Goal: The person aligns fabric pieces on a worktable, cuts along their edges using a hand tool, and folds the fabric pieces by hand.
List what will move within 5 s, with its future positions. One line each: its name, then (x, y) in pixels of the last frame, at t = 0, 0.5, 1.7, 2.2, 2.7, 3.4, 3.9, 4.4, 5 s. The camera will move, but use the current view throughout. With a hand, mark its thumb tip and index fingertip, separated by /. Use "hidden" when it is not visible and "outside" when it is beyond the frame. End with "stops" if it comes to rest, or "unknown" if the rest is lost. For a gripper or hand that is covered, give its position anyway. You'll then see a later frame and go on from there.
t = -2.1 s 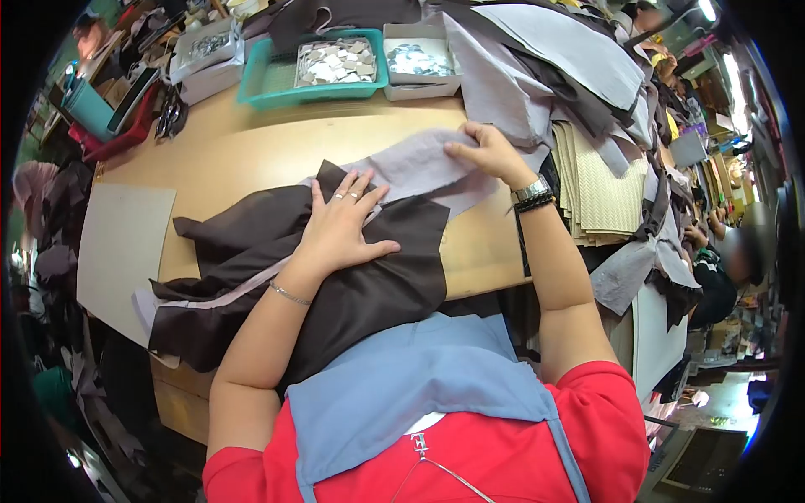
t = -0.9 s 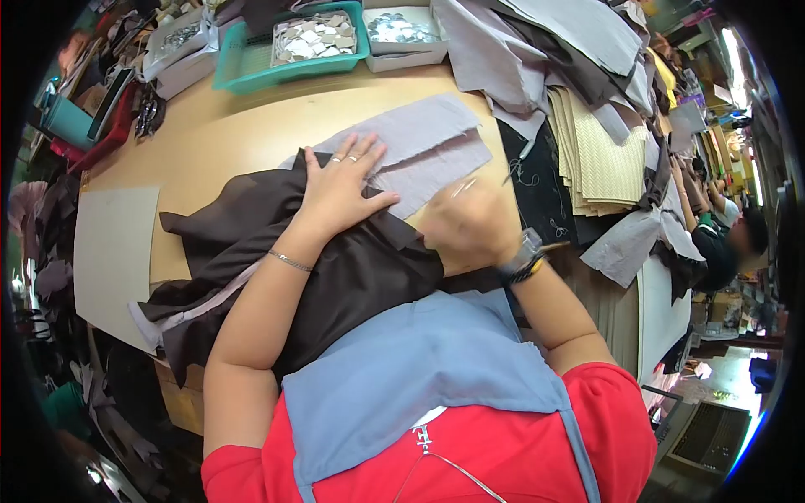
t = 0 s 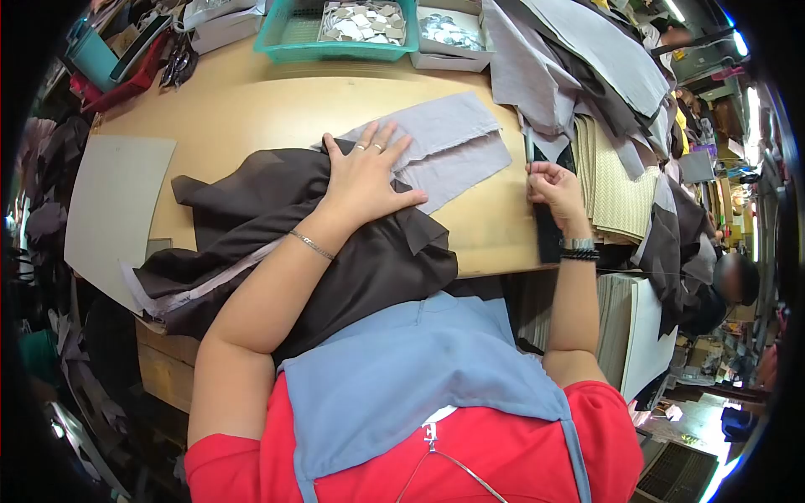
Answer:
gray pen-shaped cutting tool: (530, 153) (479, 152) (468, 164) (450, 160) (467, 155) (495, 138) (570, 134) (507, 139) (527, 131)
right hand: (528, 177)/(529, 173) (447, 155)/(450, 151) (452, 164)/(454, 158) (438, 164)/(439, 159) (455, 157)/(457, 153) (478, 139)/(481, 137) (552, 129)/(555, 129) (484, 141)/(488, 138) (508, 129)/(511, 129)

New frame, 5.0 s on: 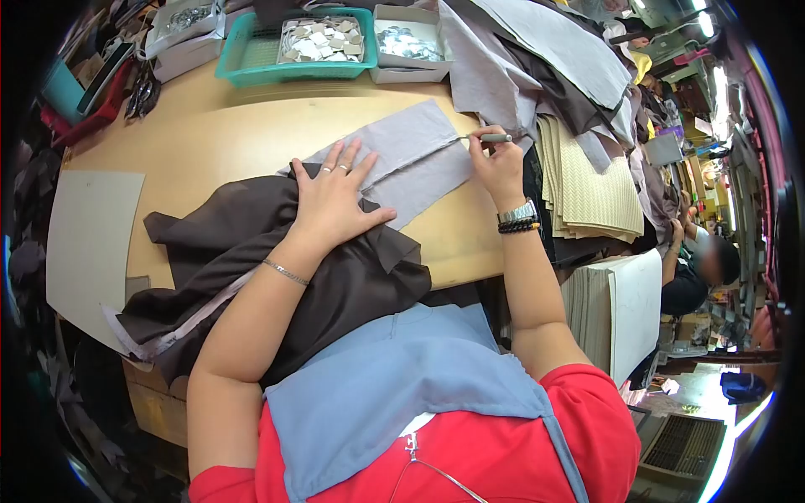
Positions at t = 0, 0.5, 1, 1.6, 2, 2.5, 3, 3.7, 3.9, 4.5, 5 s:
dark brown and lavender sewn fabric piece: hidden (312, 233) (342, 225) (348, 225) (348, 226) (351, 225) (350, 224) (343, 231) (339, 235) (326, 248) (316, 249)
gray pen-shaped cutting tool: (491, 138) (523, 163) (531, 171) stops
right hand: (471, 137)/(474, 136) (523, 176)/(531, 172) (440, 174)/(448, 167) (438, 172)/(439, 156) (436, 171)/(437, 153) (436, 166)/(449, 147) (433, 170)/(445, 140) (426, 173)/(425, 153) (430, 173)/(418, 156) (417, 183)/(397, 165) (403, 201)/(382, 181)

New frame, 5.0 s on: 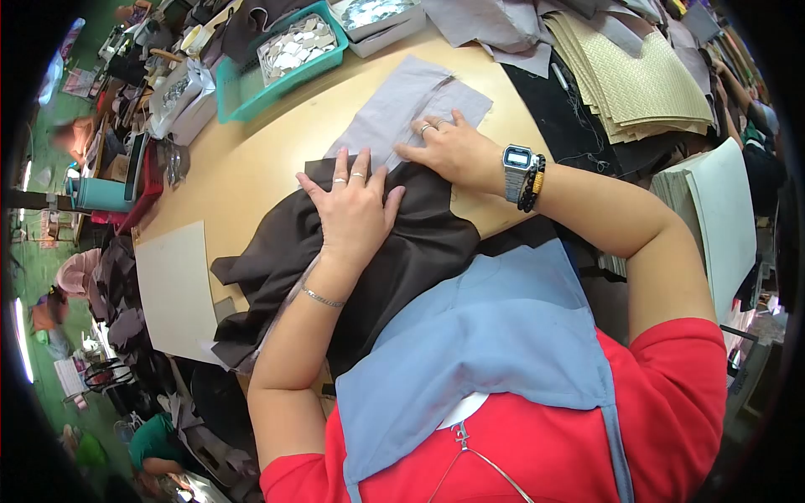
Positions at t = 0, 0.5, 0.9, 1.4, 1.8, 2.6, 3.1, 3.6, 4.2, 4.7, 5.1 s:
dark brown and lavender sewn fabric piece: (358, 229) (354, 230) (354, 228) (356, 227) (357, 227) (357, 227) (356, 230) (356, 230) (331, 190) (294, 148) (295, 156)
left hand: (396, 190)/(379, 171) (383, 202)/(369, 178) (381, 200)/(373, 177) (378, 201)/(377, 174) (378, 201)/(376, 173) (381, 199)/(376, 171) (380, 198)/(371, 171) (379, 197)/(370, 167) (199, 122)/(226, 104) (187, 216)/(157, 269) (398, 186)/(426, 159)
right hand: (429, 156)/(401, 144) (418, 171)/(384, 161) (416, 172)/(386, 160) (437, 135)/(431, 100) (435, 119)/(446, 78) (444, 100)/(451, 73) (417, 159)/(413, 124) (414, 170)/(403, 134) (491, 88)/(471, 70) (459, 134)/(458, 124) (430, 199)/(428, 178)

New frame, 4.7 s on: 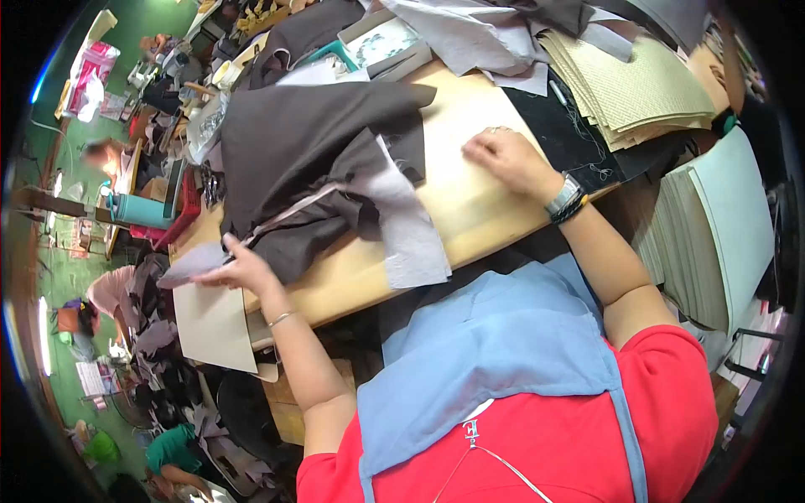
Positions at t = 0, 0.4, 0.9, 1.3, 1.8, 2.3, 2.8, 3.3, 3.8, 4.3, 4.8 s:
dark brown and lavender sewn fabric piece: (321, 176) (320, 181) (307, 179) (304, 191) (202, 287) (295, 247) (401, 219) (428, 224) (416, 241) (433, 233) (435, 231)
left hand: (224, 233)/(195, 279) (410, 206)/(432, 181) (404, 164)/(412, 151) (283, 167)/(302, 161) (116, 435)/(106, 416) (191, 174)/(203, 173) (364, 121)/(362, 116) (444, 214)/(405, 154) (433, 202)/(407, 158) (436, 214)/(402, 170) (438, 211)/(403, 168)
right hand: (461, 157)/(463, 148) (439, 217)/(437, 198) (441, 184)/(414, 163) (426, 157)/(427, 140) (160, 351)/(145, 341) (303, 177)/(301, 192) (404, 177)/(422, 167) (466, 168)/(468, 122) (438, 264)/(434, 252) (477, 237)/(450, 190) (559, 110)/(562, 96)

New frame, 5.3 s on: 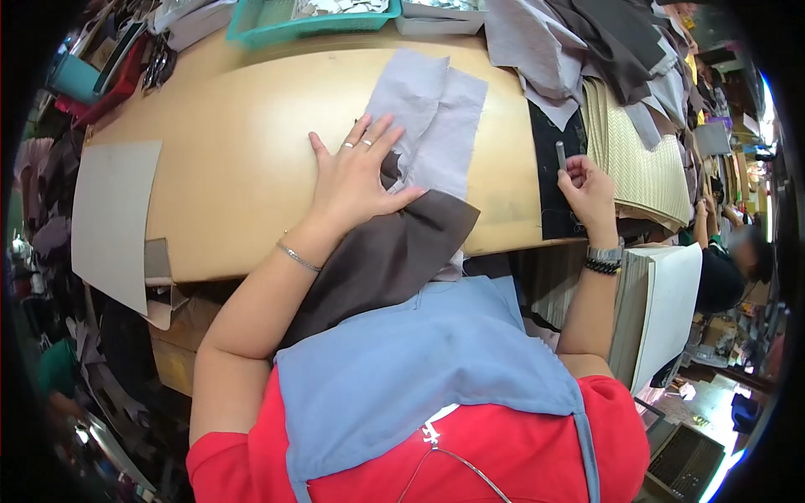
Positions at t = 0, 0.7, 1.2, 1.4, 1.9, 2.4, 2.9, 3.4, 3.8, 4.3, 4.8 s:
dark brown and lavender sewn fabric piece: (402, 220) (401, 219) (401, 221) (401, 222) (402, 221) (403, 221) (403, 221) (403, 220) (403, 220) (393, 204) (393, 205)
gray pen-shaped cutting tool: (561, 160) (477, 138) (452, 157) (450, 158) (456, 139) (474, 138) (467, 138) (472, 136) (463, 132) (453, 107) (455, 88)
right hand: (559, 174)/(565, 169) (452, 147)/(455, 133) (426, 173)/(434, 158) (426, 169)/(434, 155) (432, 148)/(440, 136) (439, 146)/(455, 126) (435, 152)/(451, 132) (436, 148)/(453, 128) (433, 145)/(447, 128) (431, 121)/(445, 104) (434, 103)/(449, 90)

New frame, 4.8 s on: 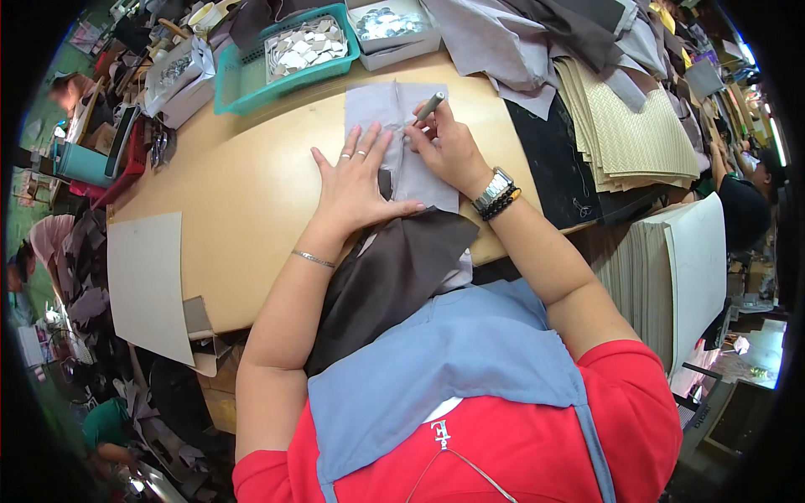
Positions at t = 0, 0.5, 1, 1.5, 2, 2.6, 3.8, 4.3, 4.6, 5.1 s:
dark brown and lavender sewn fabric piece: (396, 233) (397, 224) (399, 215) (397, 205) (393, 199) (394, 199) (396, 200) (393, 198) (393, 197) (399, 202)
gray pen-shaped cutting tool: (426, 111) (429, 86) (513, 45) (438, 83) (431, 92) (434, 91) (418, 96) (413, 67) (405, 60) (431, 52)
left hand: (418, 211)/(386, 133) (418, 201)/(381, 132) (385, 136)/(378, 113) (377, 145)/(371, 108) (375, 142)/(374, 116) (374, 141)/(379, 121) (374, 142)/(378, 117) (374, 142)/(379, 115) (374, 141)/(380, 115) (387, 158)/(392, 125)
right hand: (409, 130)/(420, 114) (413, 105)/(427, 92) (477, 58)/(485, 43) (412, 99)/(417, 90) (403, 108)/(407, 100) (405, 106)/(411, 98) (397, 106)/(401, 98) (392, 78)/(395, 72) (386, 74)/(391, 66) (407, 62)/(413, 59)

